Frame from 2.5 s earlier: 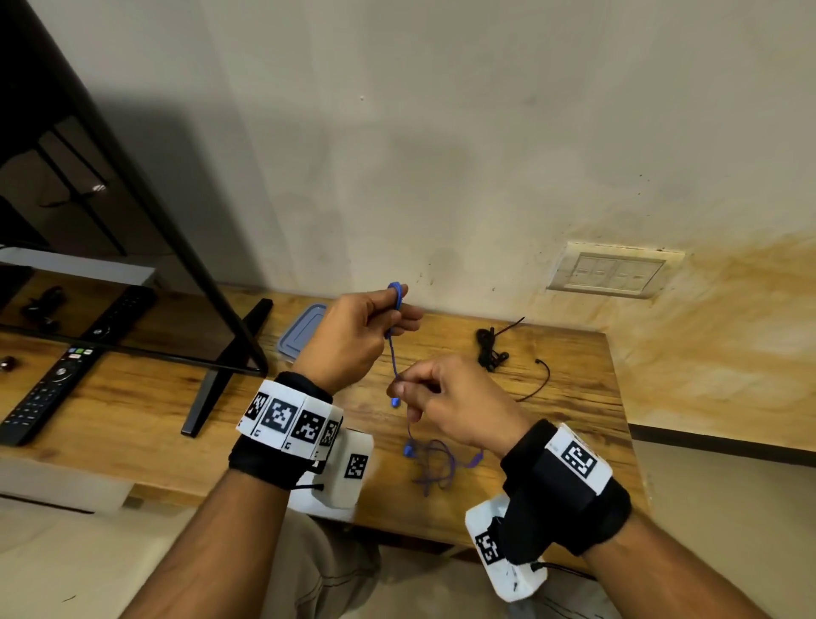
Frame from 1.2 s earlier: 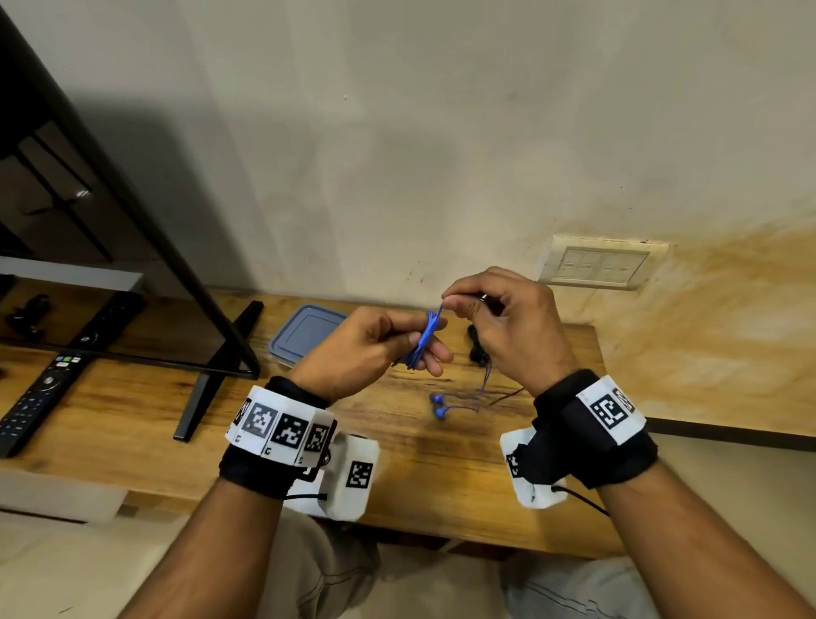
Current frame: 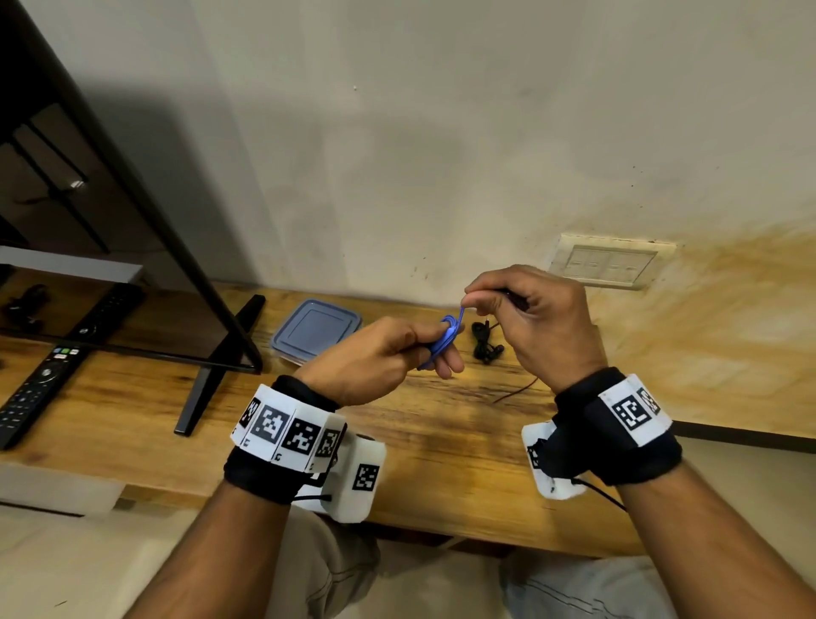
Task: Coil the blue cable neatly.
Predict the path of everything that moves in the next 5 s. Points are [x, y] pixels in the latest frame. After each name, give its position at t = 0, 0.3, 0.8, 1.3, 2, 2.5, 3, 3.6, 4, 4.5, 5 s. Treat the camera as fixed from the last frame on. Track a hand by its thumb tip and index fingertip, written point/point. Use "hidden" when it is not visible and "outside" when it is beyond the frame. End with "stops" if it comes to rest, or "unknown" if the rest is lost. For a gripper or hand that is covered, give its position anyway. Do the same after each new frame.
blue earphone cable: [444, 338] [443, 323] [409, 315] [441, 335] [435, 345] [444, 329] [459, 341] [458, 330] [482, 323] [495, 332] [497, 338]
left hand: [427, 348]/[459, 357] [433, 335]/[466, 315] [392, 337]/[419, 336] [427, 358]/[451, 361] [428, 350]/[437, 337] [443, 324]/[447, 303] [450, 346]/[458, 322] [461, 336]/[466, 298] [469, 333]/[473, 322] [477, 341]/[473, 345] [485, 347]/[485, 343]
right hand: [471, 294]/[470, 293] [454, 303]/[438, 294] [406, 351]/[399, 352] [429, 350]/[422, 316] [443, 342]/[434, 320] [453, 321]/[450, 312] [456, 321]/[453, 319] [474, 322]/[472, 319] [488, 316]/[486, 315] [500, 327]/[498, 326] [506, 331]/[502, 329]

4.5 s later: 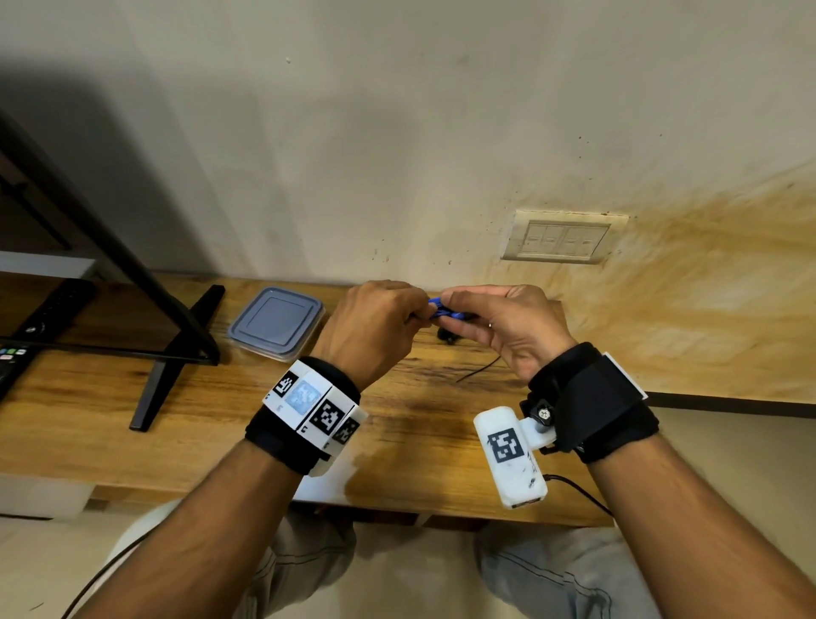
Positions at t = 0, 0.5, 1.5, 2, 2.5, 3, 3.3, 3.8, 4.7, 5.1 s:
blue earphone cable: [445, 309] [447, 315] [436, 304] [455, 285] [471, 285] [457, 277] [451, 274] [430, 276] stops
black zip tie: [482, 369] [482, 369] [482, 369] [486, 357] [462, 300] [442, 294] [431, 286] [426, 301] [410, 273] [413, 272]
left hand: [428, 319]/[424, 323] [436, 325]/[435, 321] [432, 310]/[425, 310] [438, 294]/[439, 292] [452, 296]/[454, 292] [439, 298]/[432, 292] [431, 291]/[426, 290] [411, 282]/[409, 288] [414, 276]/[409, 271] [417, 276]/[414, 266]
right hand: [449, 303]/[448, 302] [454, 307]/[452, 306] [443, 291]/[442, 292] [499, 340]/[515, 356] [465, 294]/[459, 293] [446, 297]/[439, 279] [445, 296]/[440, 280] [436, 304]/[422, 296] [428, 294]/[429, 282] [431, 293]/[430, 283]

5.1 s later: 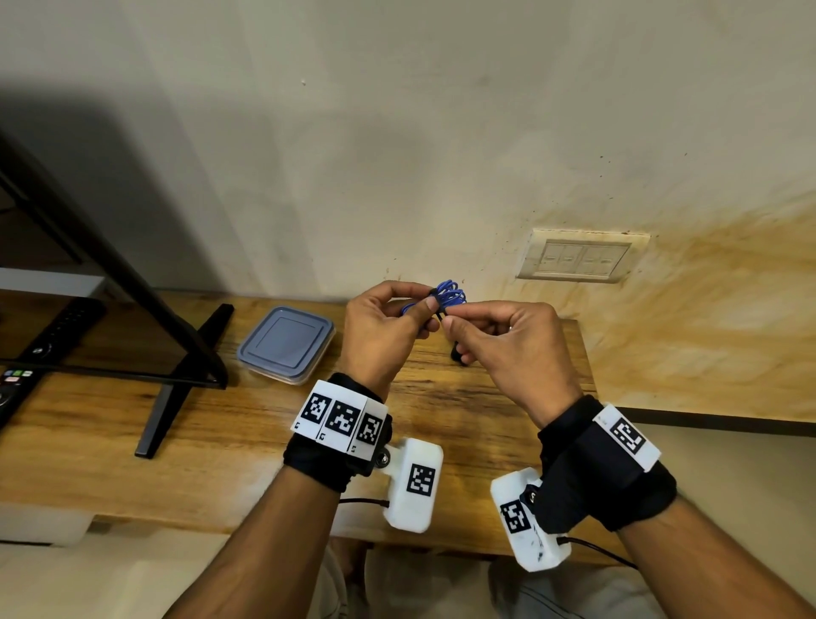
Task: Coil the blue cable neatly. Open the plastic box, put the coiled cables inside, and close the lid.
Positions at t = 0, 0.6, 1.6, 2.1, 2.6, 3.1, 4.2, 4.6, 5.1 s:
blue earphone cable: [444, 296] [424, 315] [455, 341] [434, 334] [440, 340] [460, 349] [490, 335] [497, 373] [476, 377]
black zip tie: [441, 311] [450, 307] [448, 334] [438, 346] [457, 325] [472, 319] [524, 323] [523, 366] [520, 358]
clear plastic box: [287, 351] [287, 351] [287, 351] [287, 351] [287, 351] [287, 351] [287, 351] [287, 351] [304, 348]
left hand: [434, 301]/[430, 291] [443, 312]/[445, 305] [446, 333]/[459, 326] [439, 331]/[450, 332] [431, 332]/[437, 324] [453, 351]/[450, 338] [491, 323]/[459, 311] [476, 353]/[470, 356] [337, 367]/[273, 323]
right hand: [449, 320]/[447, 309] [452, 314]/[457, 301] [466, 325]/[463, 323] [466, 339]/[454, 330] [470, 309]/[473, 312] [485, 293]/[488, 299] [561, 316]/[571, 309] [552, 367]/[555, 363] [453, 342]/[455, 341]

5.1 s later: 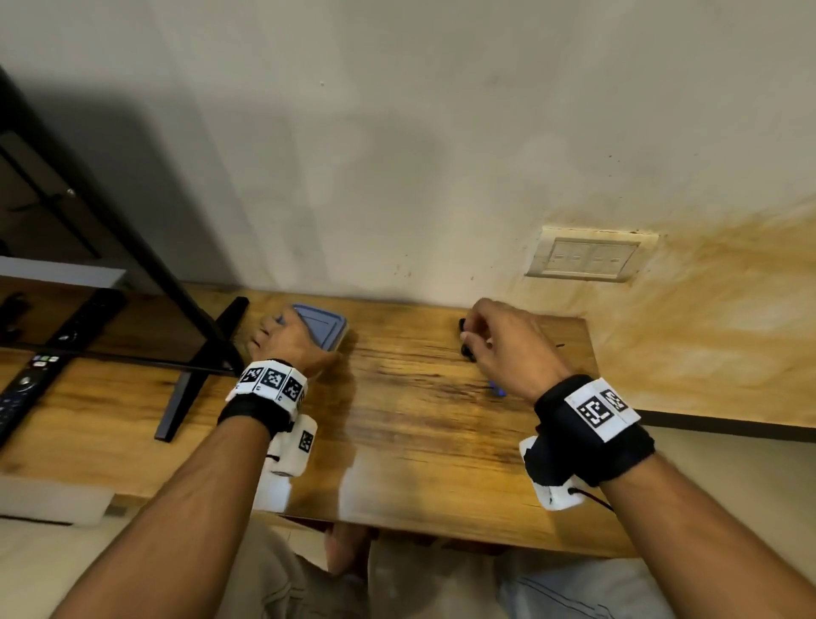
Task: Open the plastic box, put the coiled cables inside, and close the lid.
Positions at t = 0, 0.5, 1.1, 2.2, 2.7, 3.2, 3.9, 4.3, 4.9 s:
blue earphone cable: [496, 387] [496, 387] [496, 387] [496, 387] [496, 387] [483, 368] [428, 394] [430, 408] [426, 414]
black coiled cable: [465, 341] [465, 341] [455, 329] [374, 386] [371, 394] [381, 400] stops
black zip tie: [528, 353] [526, 344] [526, 344] [526, 344] [517, 341] [508, 338] [463, 354] [443, 372] [414, 393]
blue-grey square lid: [315, 329] [399, 365] [333, 358] [317, 369] stops
clear plastic box: [318, 338] [402, 382] [403, 400] stops
left hand: [348, 358]/[288, 314] [427, 400]/[385, 344] [337, 347]/[337, 351] [377, 383]/[376, 375] [387, 383]/[391, 372] [402, 389]/[405, 381] [399, 389]/[400, 381] [396, 389]/[399, 382] [392, 387]/[393, 383]
right hand: [462, 335]/[465, 334] [440, 370]/[430, 362] [469, 357]/[457, 364] [405, 374]/[403, 376] [436, 327]/[455, 339] [484, 364]/[489, 365] [452, 388]/[450, 384] [445, 397]/[443, 397] [430, 406]/[431, 398]

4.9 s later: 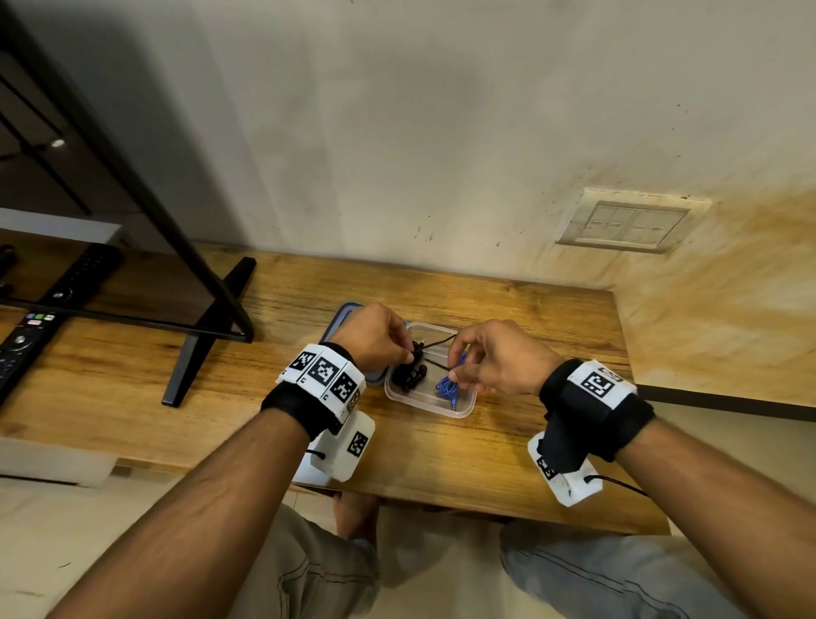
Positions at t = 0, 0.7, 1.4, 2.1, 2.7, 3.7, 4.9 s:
blue-grey square lid: [349, 336] [349, 336] [349, 336] [349, 336] [360, 324] [415, 365] [444, 377]
left hand: [411, 357]/[412, 353] [413, 361]/[418, 357] [426, 353]/[420, 353] [367, 306]/[351, 294] [344, 315]/[330, 311] [419, 360]/[417, 328] [407, 364]/[392, 362]
right hand: [452, 378]/[453, 369] [457, 361]/[456, 355] [454, 347]/[453, 346] [453, 331]/[452, 333] [447, 327]/[452, 330] [480, 335]/[485, 337] [459, 369]/[467, 364]

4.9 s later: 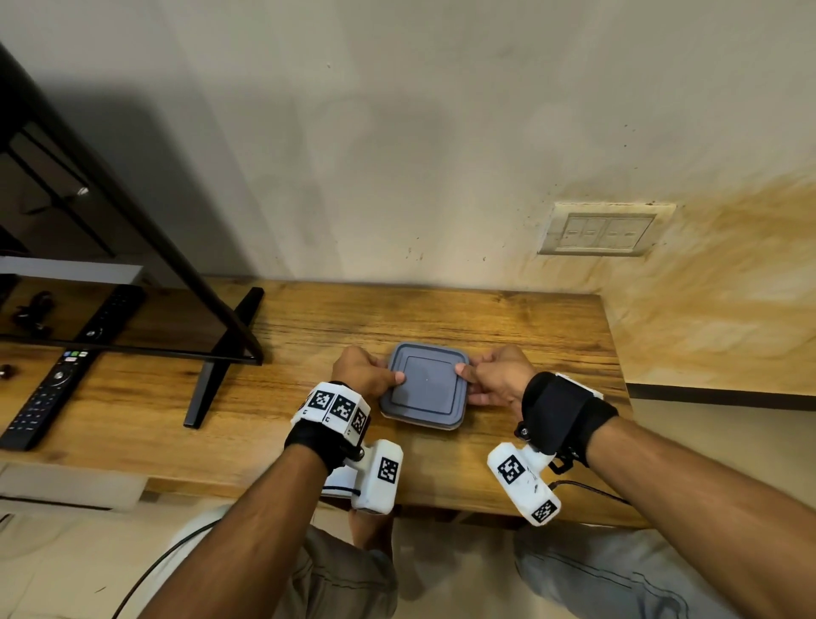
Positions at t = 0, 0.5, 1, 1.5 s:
blue-grey square lid: [426, 383] [414, 379] [395, 356] [308, 297]
clear plastic box: [425, 393] [418, 386] [400, 366] [310, 309]
left hand: [406, 377]/[392, 376] [392, 401]/[379, 377] [433, 382]/[415, 342] [330, 326]/[324, 300]
right hand: [454, 379]/[463, 373] [442, 400]/[457, 391] [434, 360]/[447, 369] [472, 332]/[480, 340]

